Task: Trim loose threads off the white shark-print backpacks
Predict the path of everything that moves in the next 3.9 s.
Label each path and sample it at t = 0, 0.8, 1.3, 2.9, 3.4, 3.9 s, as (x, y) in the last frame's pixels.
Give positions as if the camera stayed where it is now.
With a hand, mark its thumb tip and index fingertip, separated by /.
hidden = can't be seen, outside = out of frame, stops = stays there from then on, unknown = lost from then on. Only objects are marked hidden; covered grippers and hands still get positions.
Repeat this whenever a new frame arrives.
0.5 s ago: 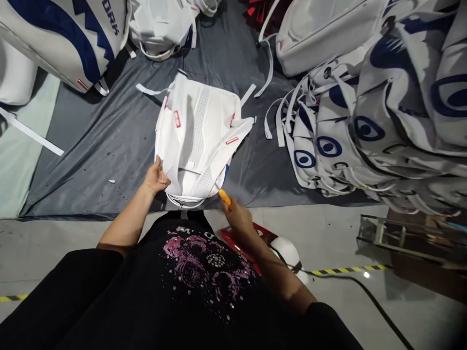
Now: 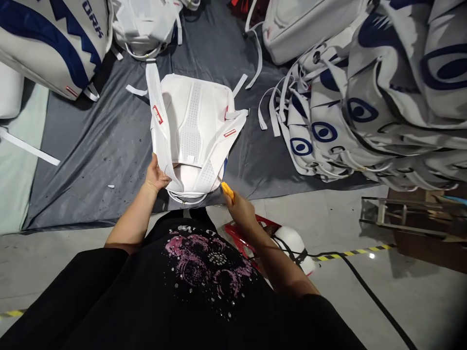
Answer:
orange-handled thread trimming tool: (227, 191) (211, 213) (216, 218) hidden (245, 197) (236, 203)
white shark-print backpack: (194, 134) (195, 132) (193, 138) (253, 153) (221, 134) (215, 137)
left hand: (154, 151)/(173, 156) (161, 147)/(175, 151) (196, 185)/(207, 169) (253, 170)/(257, 173) (221, 127)/(217, 127) (215, 119)/(210, 124)
right hand: (223, 195)/(227, 196) (208, 217)/(214, 216) (214, 223)/(218, 222) unknown

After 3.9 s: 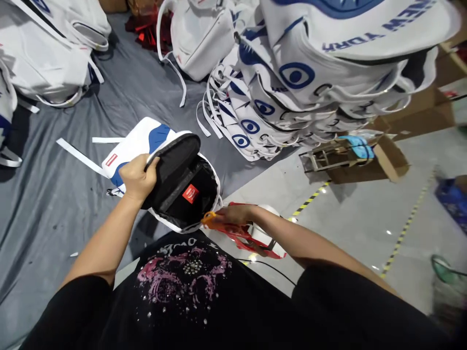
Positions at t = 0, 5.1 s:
orange-handled thread trimming tool: (209, 219) (186, 206)
white shark-print backpack: (164, 173) (180, 159)
left hand: (156, 159)/(155, 164) outside
right hand: (209, 210)/(217, 208) (179, 211)/(184, 212)

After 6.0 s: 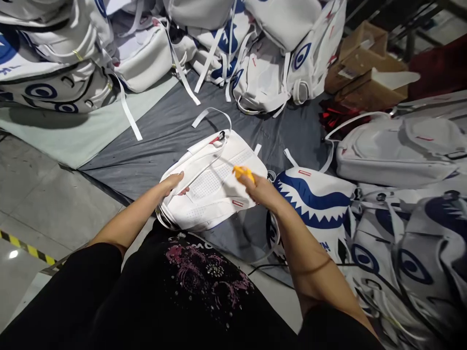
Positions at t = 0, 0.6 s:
orange-handled thread trimming tool: (244, 174) (295, 210)
left hand: (184, 172)/(189, 181) (207, 224)/(214, 209)
right hand: (235, 180)/(236, 189) (285, 214)/(286, 219)

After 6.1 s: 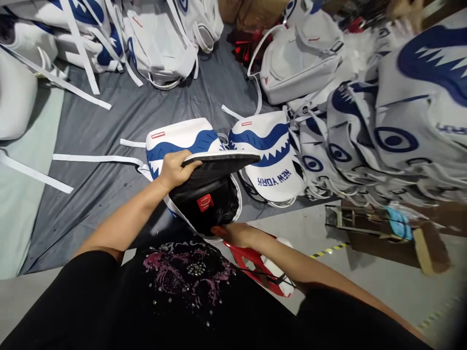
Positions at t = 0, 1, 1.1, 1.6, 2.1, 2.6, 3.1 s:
orange-handled thread trimming tool: (217, 230) (197, 204) (196, 202) (213, 190) (201, 197) (221, 198) (248, 176)
white shark-print backpack: (191, 170) (189, 167) (189, 166) (186, 160) (186, 159) (188, 158) (295, 139)
left hand: (203, 162)/(193, 165) (207, 167)/(191, 175) (209, 167)/(191, 176) (204, 164)/(184, 171) stops

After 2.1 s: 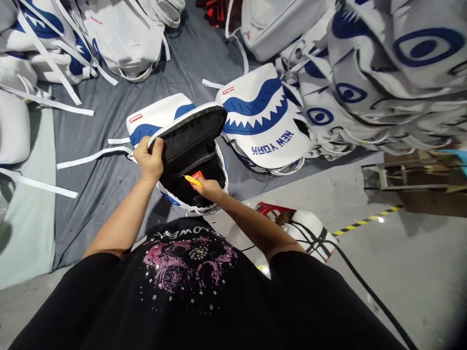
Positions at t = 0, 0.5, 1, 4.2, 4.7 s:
orange-handled thread trimming tool: (193, 182) (211, 178) (227, 146) (229, 124) (197, 168)
white shark-print backpack: (177, 149) (179, 148) (284, 93) stops
white shark-print backpack: (126, 39) (126, 39) (126, 39) (142, 97) (145, 162)
right hand: (192, 186)/(197, 179) (211, 183)/(216, 180) (220, 159)/(230, 158) (220, 124)/(219, 136) (196, 170)/(199, 178)

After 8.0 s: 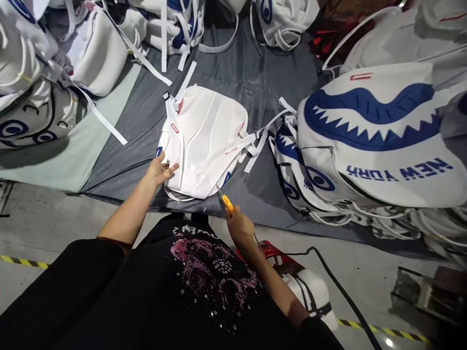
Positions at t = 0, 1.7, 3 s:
orange-handled thread trimming tool: hidden (206, 219) (224, 206)
white shark-print backpack: (204, 141) (215, 138) (221, 132)
left hand: (164, 154)/(170, 159) (186, 144)/(196, 155) (210, 195)/(212, 183)

